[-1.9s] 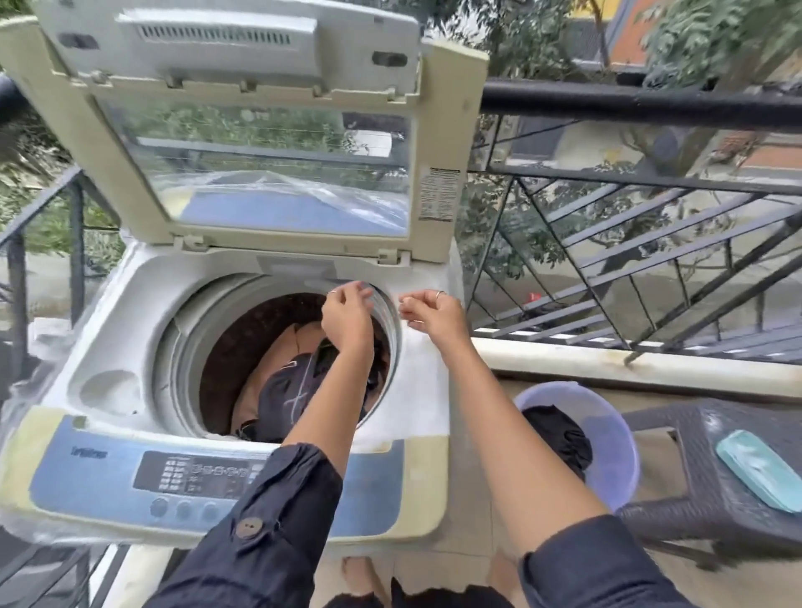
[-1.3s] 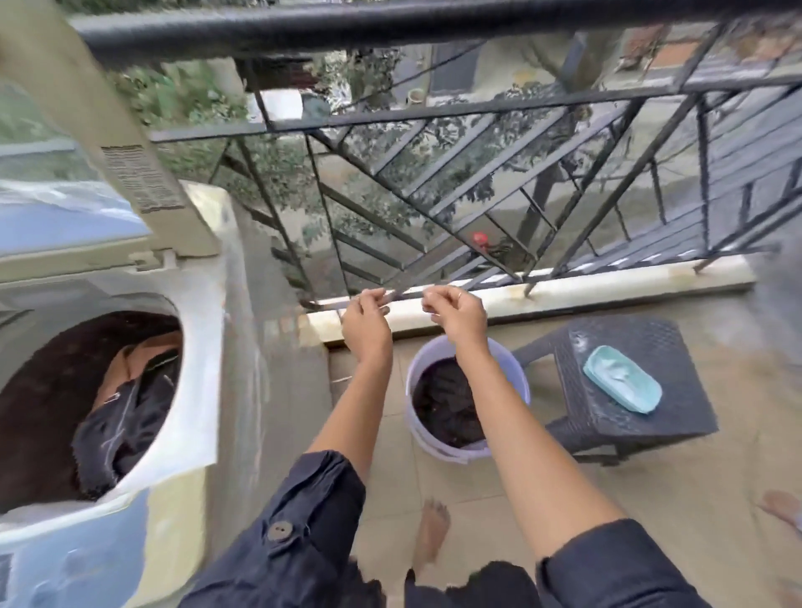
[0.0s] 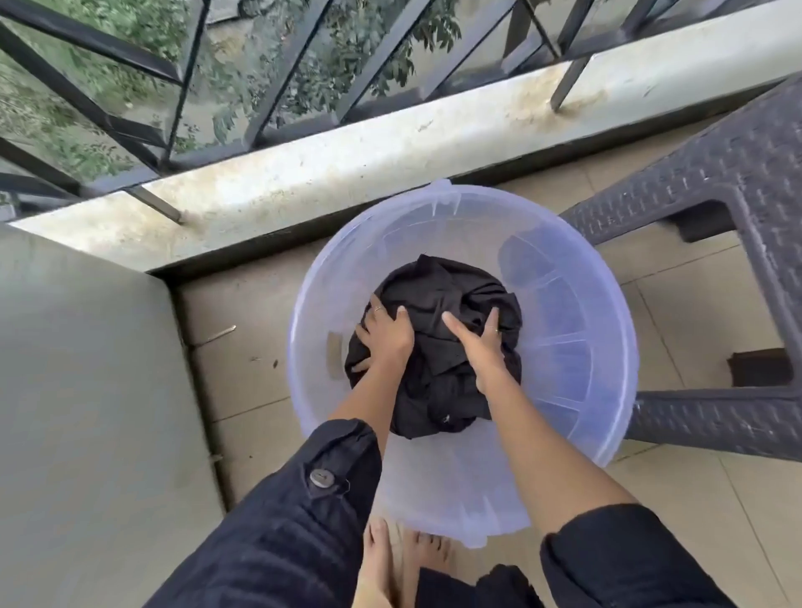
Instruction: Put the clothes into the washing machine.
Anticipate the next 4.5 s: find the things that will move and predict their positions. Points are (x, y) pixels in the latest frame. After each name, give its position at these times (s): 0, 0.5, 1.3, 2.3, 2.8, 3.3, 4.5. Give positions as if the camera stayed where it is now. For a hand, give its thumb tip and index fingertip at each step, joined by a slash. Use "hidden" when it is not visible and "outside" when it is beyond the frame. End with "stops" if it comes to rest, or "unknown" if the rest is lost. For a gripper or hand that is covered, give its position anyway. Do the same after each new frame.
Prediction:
left hand: (398, 305)/(372, 294) (415, 311)/(427, 306) unknown
right hand: (442, 312)/(493, 308) (422, 285)/(435, 291) unknown

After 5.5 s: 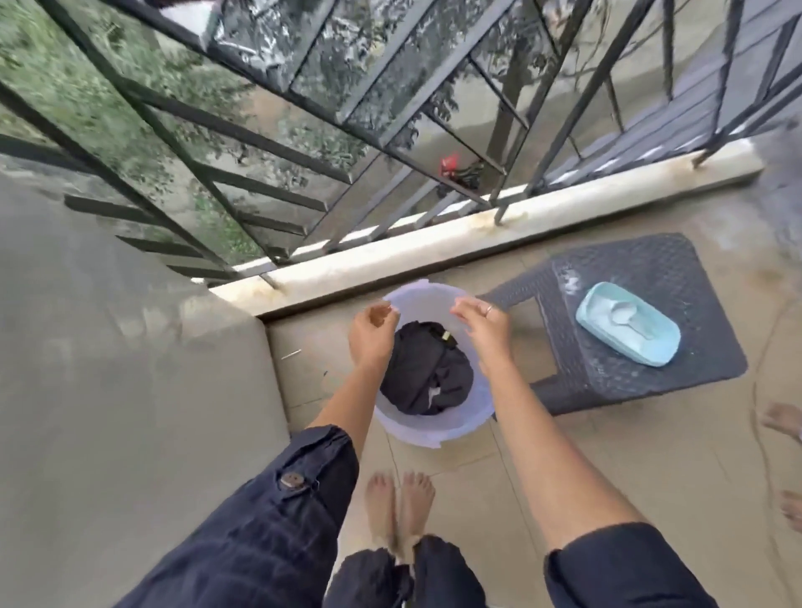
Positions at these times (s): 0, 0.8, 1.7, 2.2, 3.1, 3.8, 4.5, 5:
dark garment with yellow tag: (426, 367) (417, 368) (426, 348) (436, 328) outside outside outside outside
left hand: (396, 309)/(390, 306) (404, 351)/(380, 353) (403, 305)/(412, 320) (405, 258)/(426, 283) outside unknown
right hand: (453, 306)/(449, 307) (426, 350)/(458, 357) (436, 316)/(433, 320) (443, 274)/(440, 286) outside unknown

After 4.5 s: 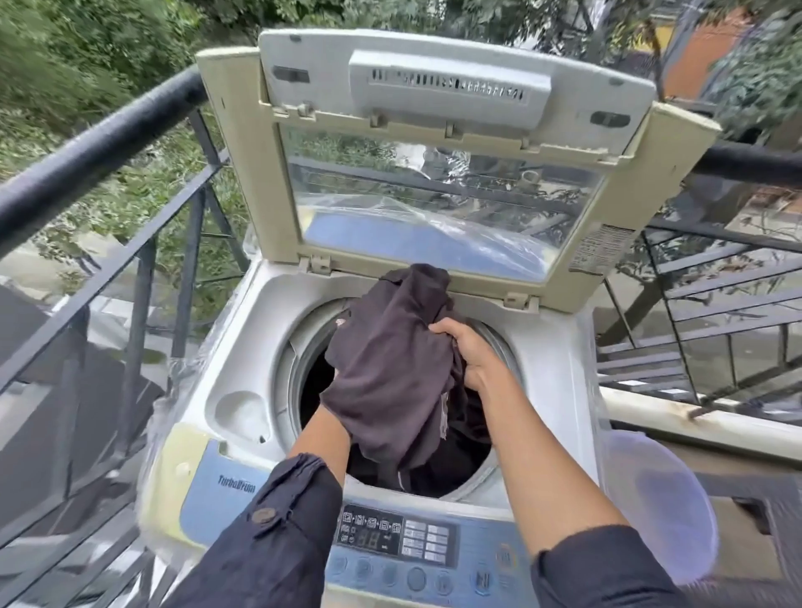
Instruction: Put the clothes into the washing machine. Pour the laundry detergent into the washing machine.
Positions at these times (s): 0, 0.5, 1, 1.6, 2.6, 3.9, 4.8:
dark garment with yellow tag: (395, 370) (412, 402) (412, 432) stops
right hand: (428, 329)/(422, 338) (456, 374)/(437, 360) (456, 346)/(438, 337) (436, 308)/(429, 308) (432, 316)/(431, 324) (463, 334)/(462, 333) outside

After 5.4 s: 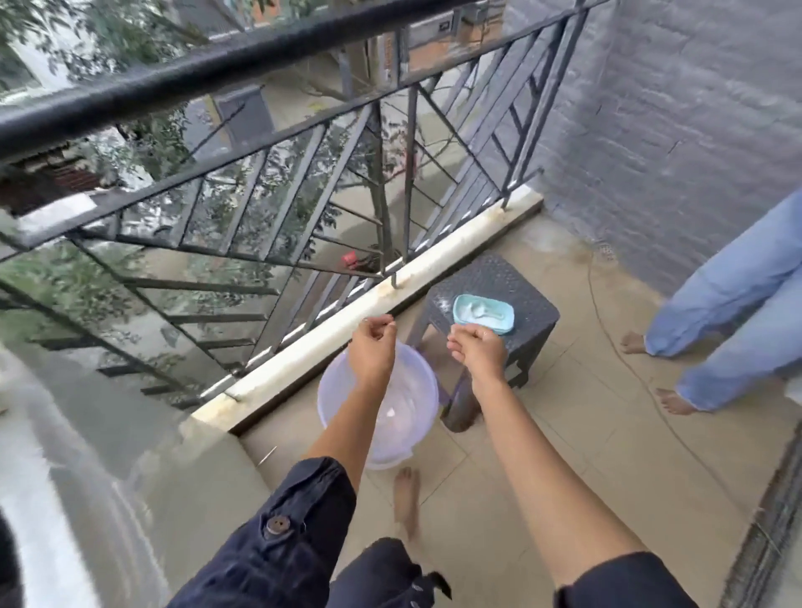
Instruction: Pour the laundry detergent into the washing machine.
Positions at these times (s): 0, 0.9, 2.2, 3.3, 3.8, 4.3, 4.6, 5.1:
teal detergent tub: (484, 313) (484, 313) (465, 277) (169, 409) outside outside outside outside
small plastic scoop: (482, 311) (482, 311) (482, 311) (482, 311) (482, 311) (482, 311) outside outside
left hand: (390, 327)/(391, 322) (452, 299)/(450, 305) (418, 270)/(420, 280) (43, 433)/(78, 433) outside outside outside outside
right hand: (453, 334)/(451, 330) (511, 320)/(523, 322) (512, 272)/(511, 270) (201, 387)/(212, 393) (2, 479)/(12, 487) outside outside outside

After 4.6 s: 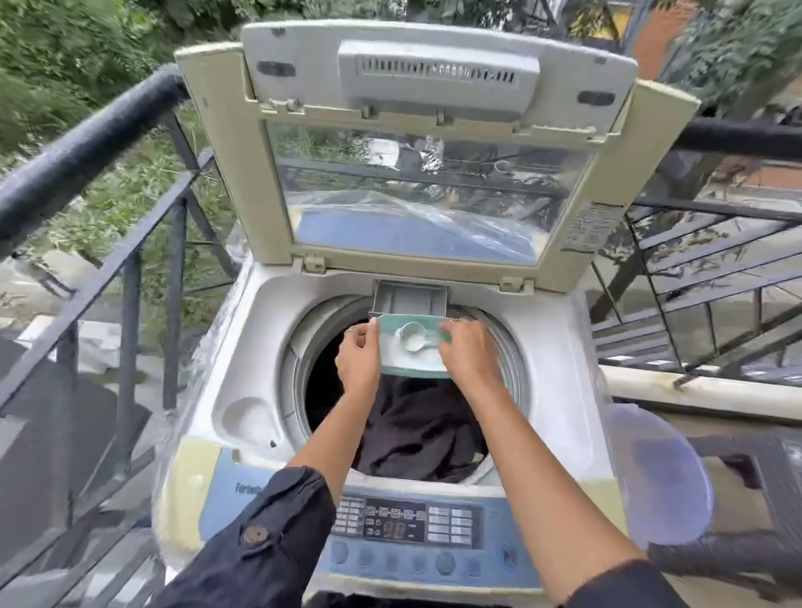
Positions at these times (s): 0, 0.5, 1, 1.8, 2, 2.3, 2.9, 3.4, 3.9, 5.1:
teal detergent tub: (414, 346) (397, 350) (413, 352) (409, 381) (411, 372) (408, 366) (402, 360) (402, 361) (402, 359) (427, 352)
small plastic scoop: (417, 337) (397, 336) (382, 354) (391, 384) (388, 375) (409, 338) (417, 290) (419, 283) (423, 273) (426, 345)
left hand: (372, 319)/(376, 332) (373, 316)/(382, 327) (366, 325)/(379, 334) (372, 341)/(383, 348) (367, 338)/(379, 350) (363, 333)/(374, 344) (360, 328)/(371, 338) (359, 329)/(370, 340) (360, 328)/(370, 340) (381, 320)/(383, 328)
right hand: (452, 340)/(442, 321) (409, 334)/(414, 334) (408, 356)/(401, 361) (389, 387)/(400, 393) (390, 379)/(393, 382) (411, 345)/(415, 352) (424, 300)/(422, 306) (431, 296)/(427, 299) (434, 292)/(436, 291) (463, 325)/(475, 318)

